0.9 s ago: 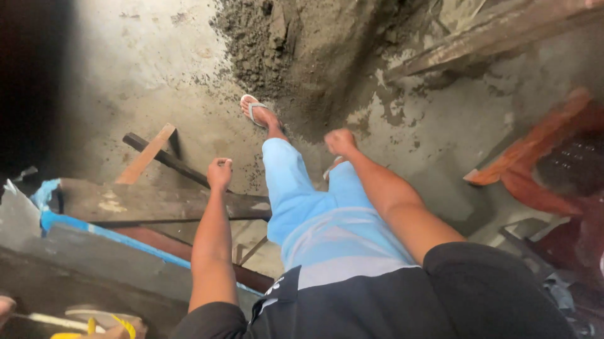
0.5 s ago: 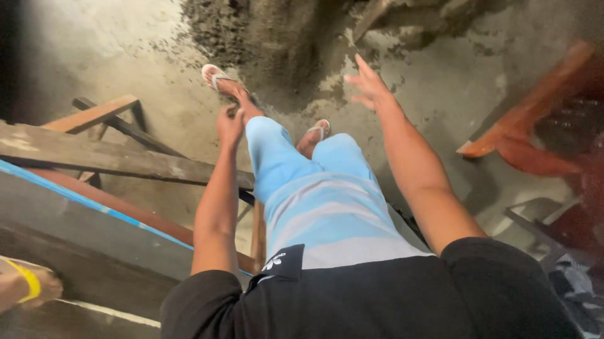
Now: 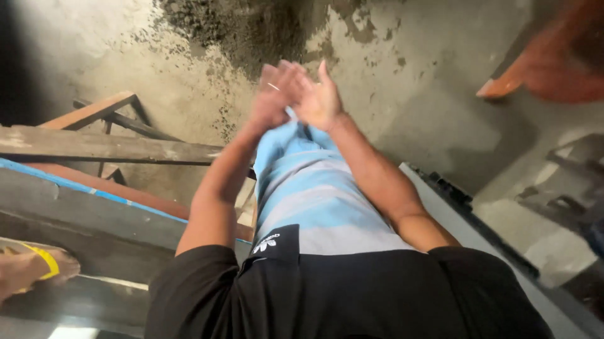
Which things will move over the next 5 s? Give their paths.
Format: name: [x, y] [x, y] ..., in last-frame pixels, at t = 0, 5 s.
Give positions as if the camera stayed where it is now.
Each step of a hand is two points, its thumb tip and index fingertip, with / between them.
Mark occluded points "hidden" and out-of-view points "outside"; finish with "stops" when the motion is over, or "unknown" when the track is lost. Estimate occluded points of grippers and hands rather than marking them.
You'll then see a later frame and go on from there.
left hand: [291, 113]/[292, 94] [232, 23]/[229, 19]
right hand: [322, 65]/[291, 69] outside

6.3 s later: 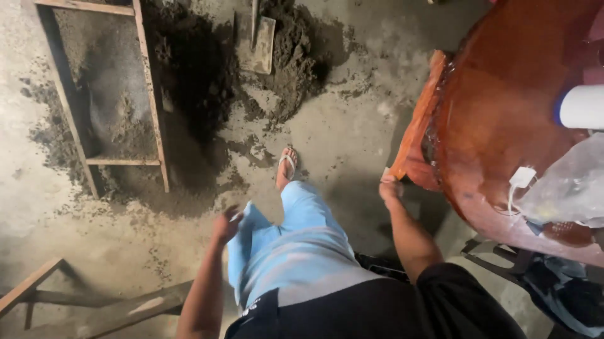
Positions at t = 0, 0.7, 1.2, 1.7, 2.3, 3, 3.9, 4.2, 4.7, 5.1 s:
white cigarette: [236, 217] hidden hidden hidden hidden hidden hidden hidden [172, 272] [176, 274]
left hand: [243, 211]/[238, 203] [215, 219]/[211, 217] [232, 221]/[228, 215] [255, 226]/[247, 218] [263, 253]/[255, 247] [196, 264]/[192, 254] [172, 284]/[150, 280] [171, 278]/[156, 274] [177, 268]/[168, 262] [182, 272]/[174, 266]
right hand: [378, 184]/[380, 178] [354, 207]/[354, 207] [351, 278]/[351, 282] [363, 269]/[373, 267] [388, 267]/[390, 264] [336, 272]/[339, 269] [307, 240]/[311, 236] [307, 242]/[309, 239] [314, 252]/[316, 250] [314, 254]/[315, 253]

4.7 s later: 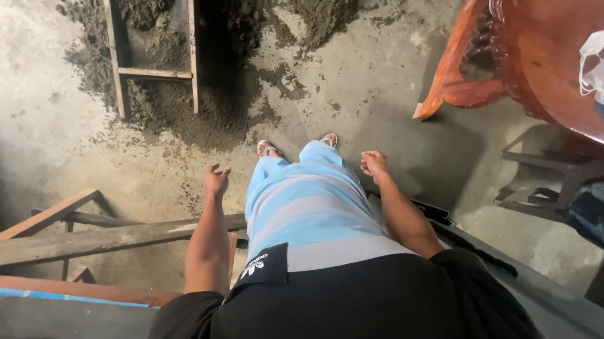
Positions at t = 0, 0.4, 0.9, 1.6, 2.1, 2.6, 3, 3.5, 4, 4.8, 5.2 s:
white cigarette: [222, 171] [226, 174] [233, 177] [230, 178] [232, 185] [227, 172] hidden hidden hidden hidden hidden
left hand: [228, 166]/[217, 164] [232, 170]/[223, 168] [240, 174]/[230, 172] [236, 173]/[228, 171] [241, 179]/[233, 177] [231, 166]/[223, 166] [214, 158]/[203, 156] [171, 166]/[157, 157] [151, 159]/[143, 153] [149, 173]/[143, 170] [149, 162]/[143, 157]
right hand: [363, 153]/[364, 154] [362, 156]/[362, 158] [361, 154]/[362, 155] [358, 155]/[359, 156] [359, 150]/[360, 151] [353, 122]/[354, 122] [352, 128]/[354, 129] [303, 154]/[307, 155] [290, 174]/[288, 177] [282, 157]/[286, 158] [283, 164]/[286, 165]

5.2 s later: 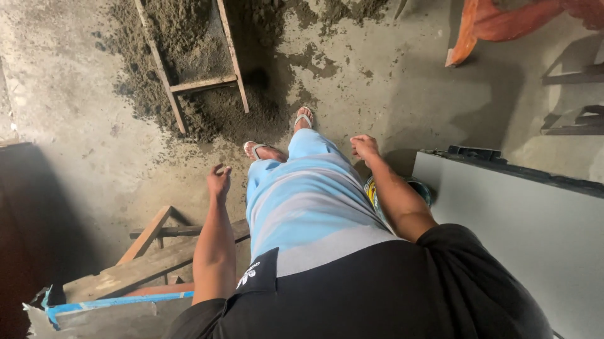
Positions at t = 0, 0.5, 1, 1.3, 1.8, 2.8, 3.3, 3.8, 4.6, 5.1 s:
left hand: [232, 166]/[223, 164] [232, 176]/[224, 176] [236, 170]/[228, 170] [235, 167]/[227, 166] [235, 172]/[228, 172] [167, 172]/[161, 172] [156, 147]/[153, 146] [176, 186]/[174, 187] [170, 171]/[168, 172] [171, 172]/[168, 172]
right hand: [350, 139]/[352, 140] [345, 132]/[347, 132] [352, 131]/[354, 132] [351, 131]/[354, 132] [347, 119]/[349, 118] [308, 154]/[311, 154] [315, 147]/[319, 148] [306, 116]/[311, 116] [309, 125]/[314, 126] [302, 119]/[306, 119]

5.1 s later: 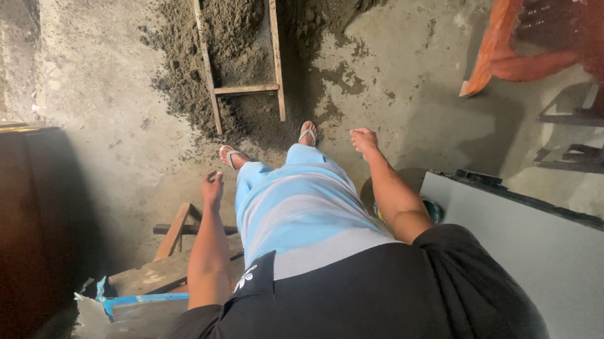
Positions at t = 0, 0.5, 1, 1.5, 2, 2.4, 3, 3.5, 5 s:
left hand: [222, 171]/[217, 171] [211, 165]/[204, 166] [197, 166]/[191, 165] [212, 166]/[207, 165] [216, 155]/[211, 154] [215, 158]/[210, 158] [212, 153]/[207, 152] [216, 151]/[211, 150] [223, 167]/[216, 164]
right hand: [351, 133]/[353, 133] [344, 157]/[345, 158] [335, 161]/[337, 162] [343, 157]/[345, 158] [347, 161]/[349, 162] [346, 157]/[347, 159] [345, 168]/[346, 169] [347, 162]/[347, 162] [346, 157]/[346, 157]

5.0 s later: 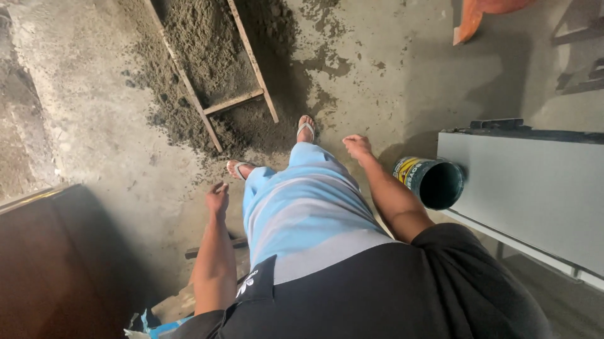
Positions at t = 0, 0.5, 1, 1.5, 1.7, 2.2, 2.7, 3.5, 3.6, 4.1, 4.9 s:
white cigarette: hidden hidden hidden hidden hidden hidden hidden hidden hidden [223, 182] [195, 175]
left hand: [228, 182]/[222, 181] [231, 176]/[226, 174] [233, 175]/[227, 175] [229, 184]/[224, 184] [229, 183]/[224, 184] [230, 175]/[225, 177] [230, 176]/[226, 176] [207, 199]/[205, 201] [208, 196]/[206, 198] [225, 175]/[221, 174] [196, 171]/[193, 171]
right hand: [343, 140]/[345, 140] [347, 143]/[348, 143] [346, 146]/[347, 146] [339, 138]/[341, 137] [338, 137]/[340, 137] [339, 140]/[341, 140] [338, 137]/[340, 136] [309, 138]/[311, 137] [314, 137]/[317, 136] [323, 102]/[324, 101] [267, 119]/[270, 116]

